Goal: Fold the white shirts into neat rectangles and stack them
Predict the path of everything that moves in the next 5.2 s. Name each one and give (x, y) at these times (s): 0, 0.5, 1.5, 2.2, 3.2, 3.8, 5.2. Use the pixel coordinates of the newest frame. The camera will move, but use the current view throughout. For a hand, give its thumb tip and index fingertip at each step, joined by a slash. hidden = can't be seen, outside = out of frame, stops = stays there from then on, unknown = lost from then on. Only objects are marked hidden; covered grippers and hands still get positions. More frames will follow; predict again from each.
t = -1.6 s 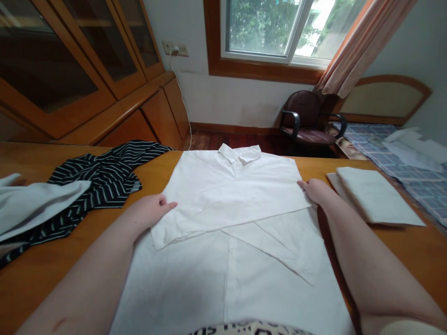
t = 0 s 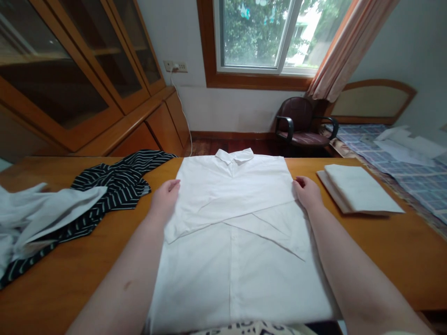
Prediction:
left hand: (182, 186)/(182, 182) (173, 183)/(173, 179) (171, 189)/(167, 175) (166, 192)/(165, 185) (178, 207)/(175, 183) (178, 196)/(174, 178) (190, 218)/(194, 219)
right hand: (294, 181)/(295, 178) (291, 186)/(295, 192) (300, 188)/(304, 191) (307, 204)/(304, 202) (297, 191)/(295, 189) (292, 183)/(292, 183) (291, 199)/(296, 204)

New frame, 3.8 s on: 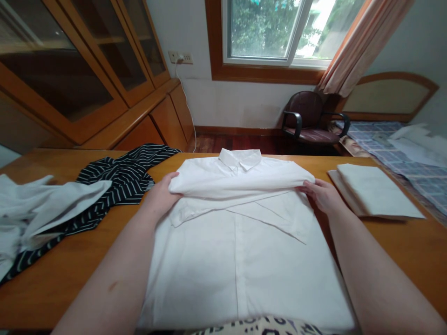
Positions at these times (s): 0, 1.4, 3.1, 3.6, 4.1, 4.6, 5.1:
white collared shirt: (240, 231) (240, 237) (240, 239) (237, 239) (239, 240) (238, 250) (238, 231)
left hand: (182, 193)/(178, 174) (195, 215)/(198, 217) (168, 198)/(168, 195) (183, 176)/(179, 177) unknown
right hand: (302, 183)/(301, 182) (300, 199)/(304, 205) (311, 201)/(310, 197) (294, 177)/(296, 178) (299, 178)/(298, 179) (304, 197)/(299, 196) (301, 179)/(299, 178)

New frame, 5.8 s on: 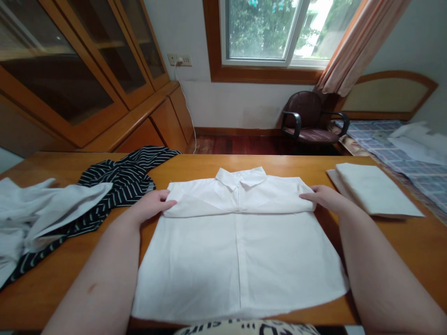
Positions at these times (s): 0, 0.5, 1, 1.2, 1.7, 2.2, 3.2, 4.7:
white collared shirt: (239, 240) (238, 241) (238, 245) (236, 247) (237, 244) (238, 243) (238, 243) (239, 216)
left hand: (178, 204)/(173, 206) (172, 199)/(172, 202) (168, 215)/(161, 214) (175, 198)/(170, 195) (220, 178)/(220, 182) (219, 180)/(217, 174) (222, 186)/(220, 175) (225, 168)/(221, 168)
right hand: (299, 197)/(303, 199) (301, 186)/(300, 189) (299, 196)/(302, 198) (293, 185)/(298, 187) (253, 175)/(255, 168) (254, 176)/(257, 180) (243, 190)/(248, 170) (257, 169)/(256, 160)

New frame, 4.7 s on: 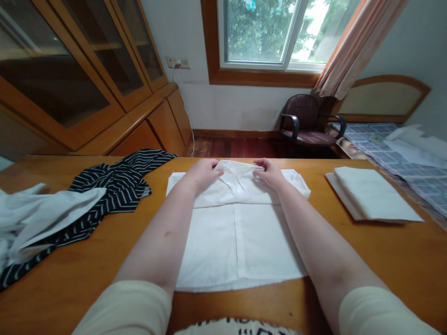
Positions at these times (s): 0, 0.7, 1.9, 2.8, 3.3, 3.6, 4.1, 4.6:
white collared shirt: (237, 221) (237, 224) (236, 226) (235, 227) (234, 227) (234, 228) (229, 224) (228, 225)
left hand: (223, 172)/(218, 172) (211, 248)/(220, 248) (165, 204)/(163, 209) (169, 199)/(171, 189) (168, 201)/(170, 192) (187, 206)/(185, 192) (323, 289)/(314, 260) (322, 285)/(311, 245)
right hand: (255, 173)/(254, 163) (275, 248)/(272, 250) (307, 202)/(307, 203) (299, 205)/(300, 198) (300, 203)/(299, 205) (295, 206)/(295, 209) (295, 210)/(293, 210) (296, 214)/(292, 212)

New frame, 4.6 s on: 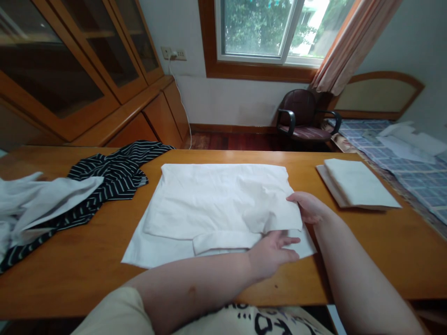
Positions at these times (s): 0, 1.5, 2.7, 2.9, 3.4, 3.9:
left hand: (304, 259)/(297, 228) (283, 256)/(281, 244) (293, 271)/(293, 240) (294, 270)/(298, 246) (295, 271)/(298, 247) (259, 250)/(262, 245)
right hand: (286, 201)/(282, 200) (285, 186)/(288, 192) (285, 174)/(287, 177) (284, 175)/(286, 176) (275, 175)/(278, 166) (263, 185)/(265, 174)

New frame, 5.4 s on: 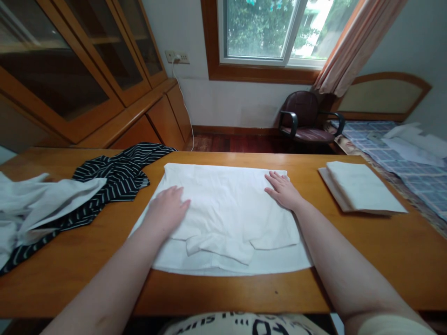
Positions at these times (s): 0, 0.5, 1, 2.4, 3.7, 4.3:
left hand: (189, 202)/(185, 193) (157, 197)/(153, 202) (157, 195)/(155, 198) (161, 196)/(156, 195) (163, 201)/(160, 210) (159, 207)/(154, 214)
right hand: (265, 188)/(265, 177) (288, 203)/(300, 215) (289, 192)/(290, 200) (290, 208)/(291, 205) (295, 197)/(296, 204) (294, 198)/(298, 203)

